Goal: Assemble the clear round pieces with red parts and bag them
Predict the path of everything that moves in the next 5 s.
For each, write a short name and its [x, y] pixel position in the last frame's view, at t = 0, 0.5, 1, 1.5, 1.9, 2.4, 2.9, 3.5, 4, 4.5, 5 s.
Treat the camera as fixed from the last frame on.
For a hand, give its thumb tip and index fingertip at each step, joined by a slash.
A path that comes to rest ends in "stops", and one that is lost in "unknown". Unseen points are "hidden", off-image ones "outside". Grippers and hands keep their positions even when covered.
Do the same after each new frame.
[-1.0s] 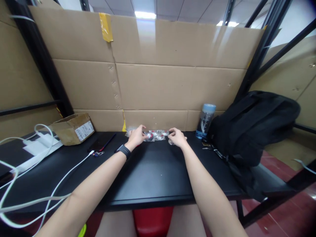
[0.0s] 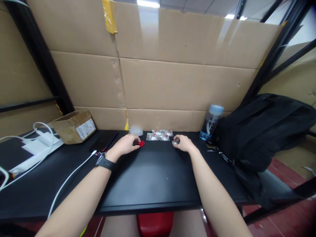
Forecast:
clear round piece: [175, 142] [175, 141] [164, 139] [154, 140] [154, 139] [155, 139] [156, 151] [159, 154] stops
clear round piece: hidden hidden hidden [177, 144] [177, 144] [177, 144] [177, 144] [176, 144] [168, 137] [155, 141] [156, 142]
small red part: hidden [142, 143] [143, 138] [150, 140] [151, 139] [155, 139] [158, 151] [161, 153] stops
small red part: hidden hidden hidden hidden hidden hidden hidden [149, 150] [154, 146] [151, 142] [151, 142]
left hand: [139, 145]/[140, 143] [141, 142]/[141, 145] [145, 138]/[145, 139] [152, 139]/[153, 140] [151, 140]/[152, 140] [153, 140]/[153, 140] [150, 146]/[152, 143] [148, 150]/[150, 151] [153, 147]/[155, 141] [154, 142]/[154, 136] [154, 143]/[152, 135]
right hand: [175, 147]/[173, 140] [174, 146]/[172, 139] [161, 144]/[160, 136] [153, 145]/[154, 134] [152, 145]/[155, 137] [157, 139]/[156, 143] [158, 146]/[159, 150] [175, 147]/[174, 142] [167, 142]/[167, 135] [155, 147]/[154, 137] [154, 147]/[154, 139]

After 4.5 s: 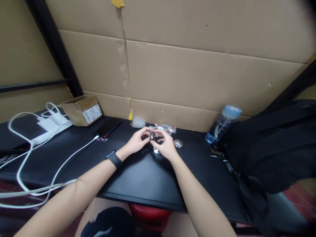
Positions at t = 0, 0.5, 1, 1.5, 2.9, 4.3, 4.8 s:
clear round piece: [153, 137] [154, 137] [152, 135] [150, 136] [143, 156] stops
small red part: [149, 137] [149, 137] [148, 135] [150, 135] [142, 156] stops
left hand: [153, 137]/[153, 131] [153, 138]/[152, 130] [151, 137]/[151, 129] [149, 137]/[153, 133] [141, 145]/[143, 147] [132, 144]/[136, 140] [133, 145]/[136, 142]
right hand: [152, 143]/[154, 133] [152, 143]/[153, 134] [149, 142]/[152, 135] [152, 139]/[151, 142] [174, 144]/[174, 140] [175, 145]/[176, 141] [175, 145]/[176, 142]

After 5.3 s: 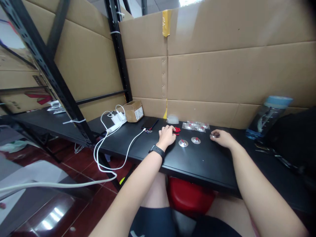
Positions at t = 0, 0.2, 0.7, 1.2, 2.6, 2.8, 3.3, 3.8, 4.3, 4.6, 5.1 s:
clear round piece: [214, 136] [214, 134] [213, 132] [211, 129] [204, 128] [198, 128] [190, 128] [193, 127] [191, 127] [195, 129] [215, 136]
small red part: hidden hidden hidden [191, 124] [188, 126] [189, 126] [188, 128] [192, 126] [191, 127] [196, 129] [216, 135]
left hand: [173, 134]/[175, 132] [172, 135]/[172, 131] [177, 134]/[175, 136] [188, 126]/[191, 127] [187, 127]/[188, 126] [189, 128]/[189, 128] [191, 129]/[192, 129] [192, 128]/[192, 128] [190, 126]/[192, 125] [195, 133]/[195, 129] [181, 127]/[182, 128]
right hand: [211, 138]/[211, 135] [211, 137]/[212, 133] [209, 136]/[210, 132] [204, 130]/[207, 127] [198, 131]/[201, 127] [193, 132]/[195, 127] [190, 133]/[193, 127] [194, 126]/[193, 130] [194, 129]/[194, 132] [198, 129]/[197, 131] [218, 131]/[217, 135]

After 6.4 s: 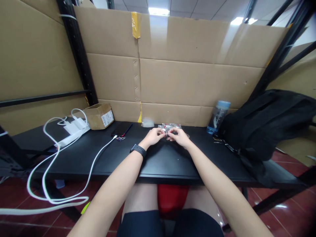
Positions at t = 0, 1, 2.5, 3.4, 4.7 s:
clear round piece: [169, 134] [175, 131] [174, 138] hidden hidden
clear round piece: [163, 133] [175, 131] [174, 138] hidden hidden
left hand: [166, 135]/[165, 136] [149, 130]/[149, 130] [170, 148]/[173, 143] [169, 148]/[173, 145] [164, 145]/[167, 140]
right hand: [167, 133]/[169, 134] [172, 131]/[173, 126] [175, 144]/[175, 138] [170, 136]/[172, 133] [176, 141]/[175, 141]

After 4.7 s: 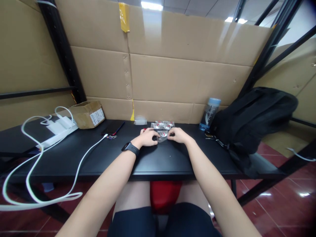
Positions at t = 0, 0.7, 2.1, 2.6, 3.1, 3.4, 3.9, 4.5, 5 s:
clear round piece: hidden hidden [177, 133] [177, 133] [177, 133] [176, 131] [175, 131] [169, 133] [169, 133]
small red part: hidden hidden [178, 133] [178, 133] [177, 132] [176, 131] [175, 131] [170, 132] [170, 132]
small red part: hidden hidden hidden hidden hidden [148, 131] [149, 132] [150, 130] [155, 130]
small clear plastic bag: [162, 136] [160, 135] [184, 122] [183, 127] hidden hidden hidden [177, 124] [177, 124]
left hand: [157, 143]/[160, 138] [160, 135]/[155, 136] [154, 132]/[155, 129] [148, 130]/[149, 129] [145, 132]/[145, 131] [147, 133]/[147, 133] [148, 130]/[148, 132] [150, 131]/[150, 132] [155, 130]/[154, 131]
right hand: [168, 139]/[167, 139] [164, 137]/[161, 135] [189, 125]/[191, 121] [183, 127]/[182, 128] [174, 128]/[174, 127] [174, 134]/[174, 129] [174, 133]/[174, 128] [177, 136]/[176, 129] [177, 134]/[177, 128]

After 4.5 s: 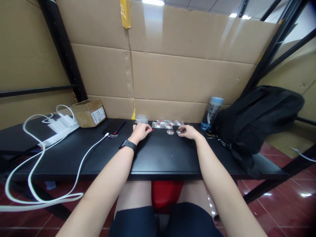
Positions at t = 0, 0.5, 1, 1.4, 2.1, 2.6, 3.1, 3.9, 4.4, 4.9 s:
clear round piece: [170, 132] [170, 132] hidden hidden hidden hidden hidden [168, 134] [164, 128] [161, 128]
clear round piece: [179, 132] [179, 131] [161, 127] [161, 126] [161, 127] [162, 127] [163, 131] [159, 137] [159, 127] [159, 127]
small red part: [171, 132] [171, 132] hidden hidden hidden hidden hidden [169, 132] [164, 128] [161, 128]
small red part: [152, 129] [156, 129] [158, 127] [159, 127] [160, 127] [162, 127] [164, 131] [160, 128] stops
left hand: [151, 130]/[151, 131] [156, 129]/[155, 130] [159, 128]/[160, 127] [159, 127]/[160, 127] [159, 128]/[160, 128] [160, 127]/[160, 127] [163, 131]/[163, 129] [159, 135]/[160, 137] [159, 127]/[158, 128] [159, 127]/[158, 128]
right hand: [178, 135]/[177, 128] [179, 133]/[178, 128] [159, 132]/[161, 125] [160, 131]/[162, 124] [160, 133]/[162, 125] [162, 124]/[161, 128] [163, 129]/[164, 132] [169, 132]/[168, 133] [162, 128]/[165, 129] [161, 129]/[161, 124]

